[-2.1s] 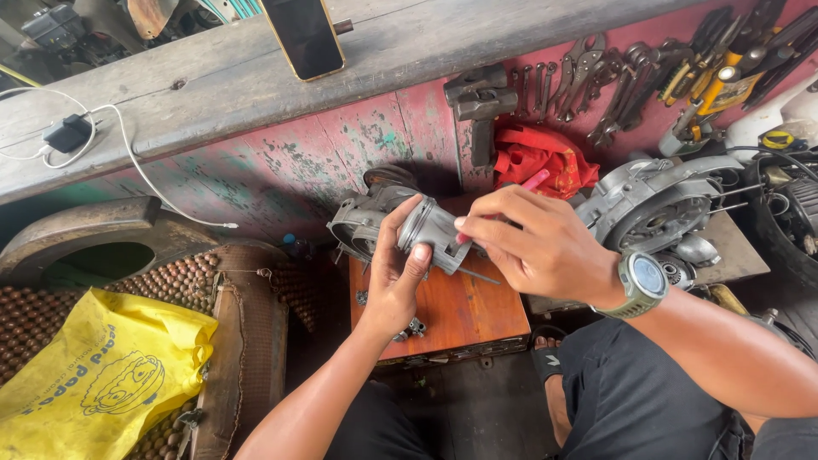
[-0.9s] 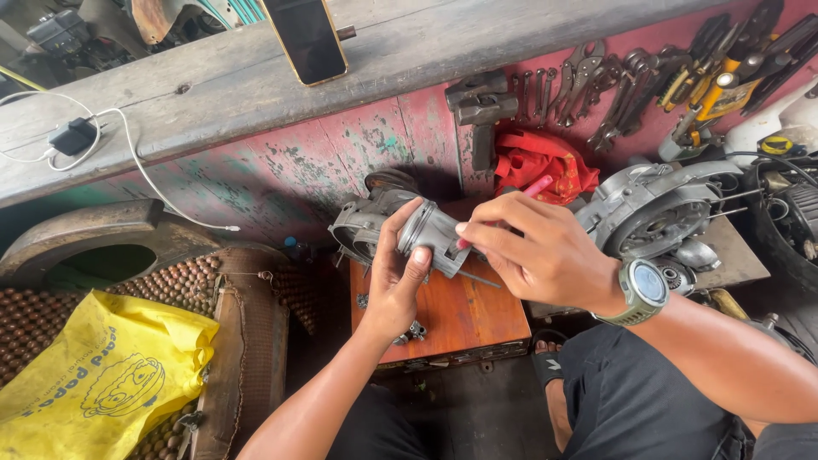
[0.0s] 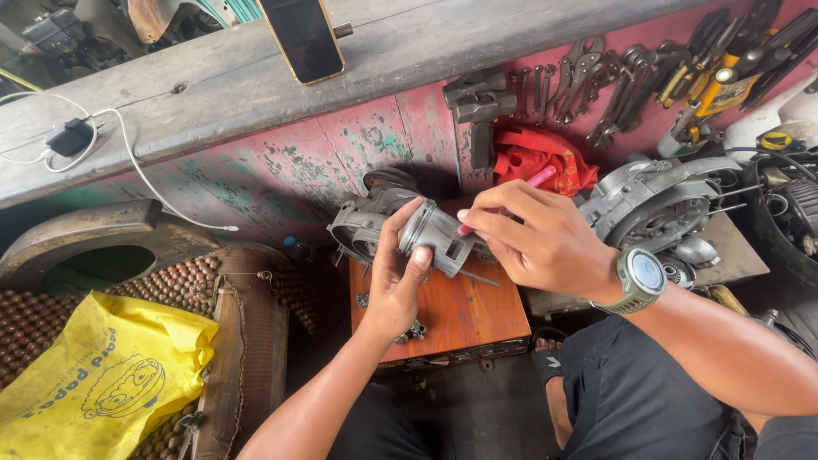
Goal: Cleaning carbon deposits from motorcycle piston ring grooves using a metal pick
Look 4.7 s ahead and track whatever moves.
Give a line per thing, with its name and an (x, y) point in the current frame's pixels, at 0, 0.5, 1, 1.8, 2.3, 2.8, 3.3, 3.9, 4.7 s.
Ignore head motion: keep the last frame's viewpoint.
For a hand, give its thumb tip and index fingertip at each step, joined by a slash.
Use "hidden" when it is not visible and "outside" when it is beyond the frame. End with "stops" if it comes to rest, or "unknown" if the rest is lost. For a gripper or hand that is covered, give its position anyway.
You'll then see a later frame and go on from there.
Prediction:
right hand: (482, 221)/(466, 224) (479, 238)/(463, 243) (484, 224)/(467, 226) (480, 238)/(465, 246) (483, 224)/(467, 228) (481, 240)/(465, 247) (484, 226)/(468, 230) (480, 239)/(463, 239) (478, 235)/(463, 235)

